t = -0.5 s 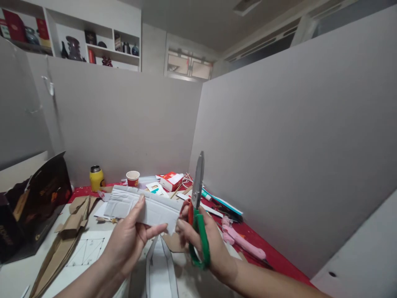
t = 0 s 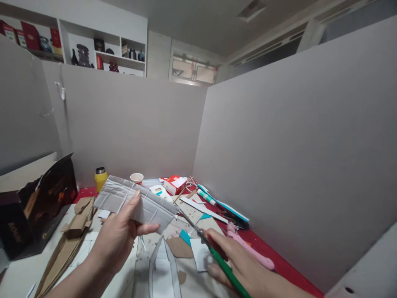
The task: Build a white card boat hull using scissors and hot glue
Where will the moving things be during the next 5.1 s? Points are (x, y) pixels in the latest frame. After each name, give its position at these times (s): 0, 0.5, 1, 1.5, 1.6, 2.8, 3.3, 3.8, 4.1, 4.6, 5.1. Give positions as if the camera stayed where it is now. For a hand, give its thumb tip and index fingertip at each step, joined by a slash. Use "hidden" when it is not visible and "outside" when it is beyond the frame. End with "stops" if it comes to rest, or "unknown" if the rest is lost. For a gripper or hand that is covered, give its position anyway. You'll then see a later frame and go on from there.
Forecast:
green and red handled scissors: (206, 240) (206, 244) (206, 244) (208, 248) (207, 246) (211, 258) (208, 250) (207, 259) (207, 260) (201, 262) (205, 267)
creased white card piece: (135, 204) (142, 209) (142, 210) (145, 212) (144, 212) (164, 232) (172, 238) (171, 240) (177, 256) (171, 259) (179, 272)
left hand: (143, 194)/(147, 191) (150, 201)/(152, 205) (152, 201)/(155, 202) (153, 202)/(158, 209) (154, 202)/(158, 210) (168, 218)/(181, 226) (175, 224)/(177, 236) (166, 215)/(171, 211) (175, 226)/(179, 222) (164, 216)/(165, 213) (174, 225)/(174, 210)
right hand: (206, 264)/(206, 253) (206, 268)/(208, 257) (208, 270)/(208, 254) (208, 268)/(216, 262) (208, 269)/(218, 264) (212, 284)/(225, 282) (204, 272)/(208, 267) (203, 281)/(209, 280) (199, 286)/(196, 272) (192, 286)/(196, 278) (195, 285)/(196, 285)

